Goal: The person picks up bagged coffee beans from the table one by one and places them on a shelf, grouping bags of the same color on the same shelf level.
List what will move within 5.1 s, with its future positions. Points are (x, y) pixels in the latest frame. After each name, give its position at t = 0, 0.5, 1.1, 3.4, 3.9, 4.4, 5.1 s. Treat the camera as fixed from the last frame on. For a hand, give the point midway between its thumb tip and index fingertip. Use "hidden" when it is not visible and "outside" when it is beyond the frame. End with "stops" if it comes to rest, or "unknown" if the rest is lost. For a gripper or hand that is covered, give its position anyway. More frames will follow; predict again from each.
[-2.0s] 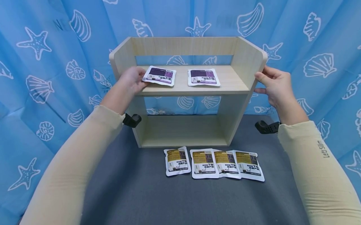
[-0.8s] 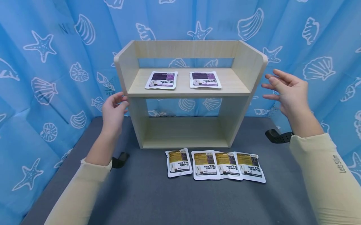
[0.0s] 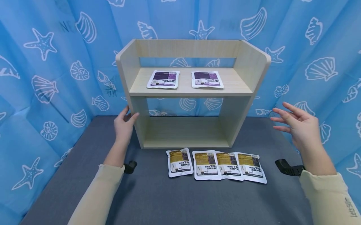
yellow-label coffee bag: (250, 167) (250, 167) (250, 167) (253, 164) (253, 162) (253, 160) (239, 156)
right hand: (286, 105) (285, 120) (278, 138) (265, 163) unknown

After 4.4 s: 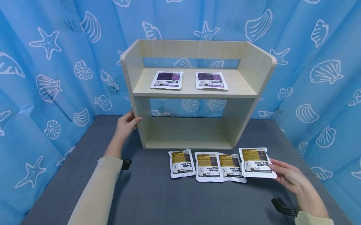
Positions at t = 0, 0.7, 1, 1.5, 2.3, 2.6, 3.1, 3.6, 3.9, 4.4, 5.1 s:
yellow-label coffee bag: (257, 162) (242, 158) (237, 157) (230, 153) (222, 144) (220, 142) (216, 139) (214, 138) (214, 137) (213, 135) (216, 134)
right hand: (272, 162) (256, 158) (248, 155) (243, 151) (236, 143) (234, 142) (230, 139) (229, 138) (229, 137) (228, 141) (229, 142)

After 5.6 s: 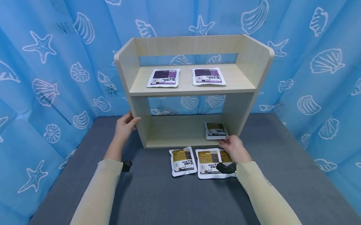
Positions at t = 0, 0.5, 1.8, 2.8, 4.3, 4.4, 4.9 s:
yellow-label coffee bag: (226, 159) (226, 159) (226, 159) hidden (238, 162) (238, 161) (233, 159)
right hand: (231, 139) (232, 143) (258, 151) unknown

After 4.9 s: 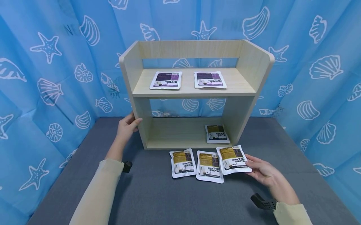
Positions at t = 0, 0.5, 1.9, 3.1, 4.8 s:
yellow-label coffee bag: (234, 159) (226, 156) (211, 146) (200, 139) (196, 134)
right hand: (247, 159) (240, 155) (225, 145) (214, 138) (220, 136)

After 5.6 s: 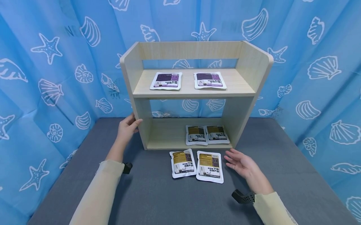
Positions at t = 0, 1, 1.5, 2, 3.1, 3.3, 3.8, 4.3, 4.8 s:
yellow-label coffee bag: (210, 167) (209, 166) (208, 164) (211, 161) (202, 147) (200, 145) (194, 141) (189, 139) (186, 138)
right hand: (235, 152) (226, 163) (224, 161) (225, 159) (217, 144) (216, 142) (209, 139) (205, 137) (202, 136)

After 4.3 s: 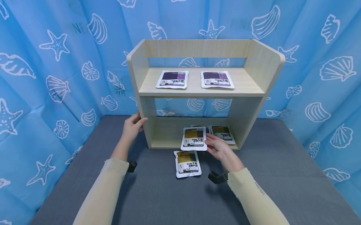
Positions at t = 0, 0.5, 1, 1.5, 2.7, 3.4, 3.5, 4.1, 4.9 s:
yellow-label coffee bag: (194, 139) (191, 138) (189, 136) (187, 136) (183, 133) stops
right hand: (210, 137) (207, 137) (205, 135) (202, 135) (194, 131) (196, 130) (200, 130) (212, 141) (211, 154)

